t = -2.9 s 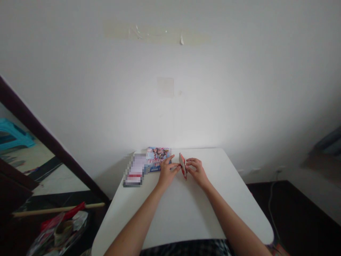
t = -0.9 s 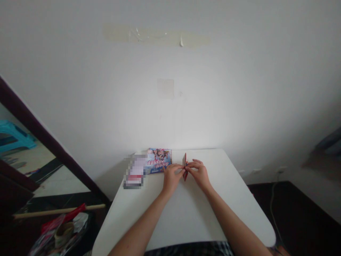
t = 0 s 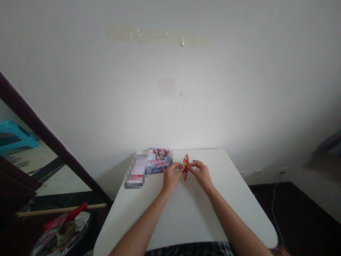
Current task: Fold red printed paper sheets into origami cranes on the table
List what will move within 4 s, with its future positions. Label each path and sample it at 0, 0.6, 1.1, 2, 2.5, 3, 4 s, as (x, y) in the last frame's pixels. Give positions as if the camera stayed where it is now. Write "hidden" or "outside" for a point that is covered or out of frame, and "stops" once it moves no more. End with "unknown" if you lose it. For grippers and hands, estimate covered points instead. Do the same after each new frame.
red printed origami paper: (186, 167) (185, 167) (187, 170) (187, 171) (186, 173) (186, 175) (184, 179)

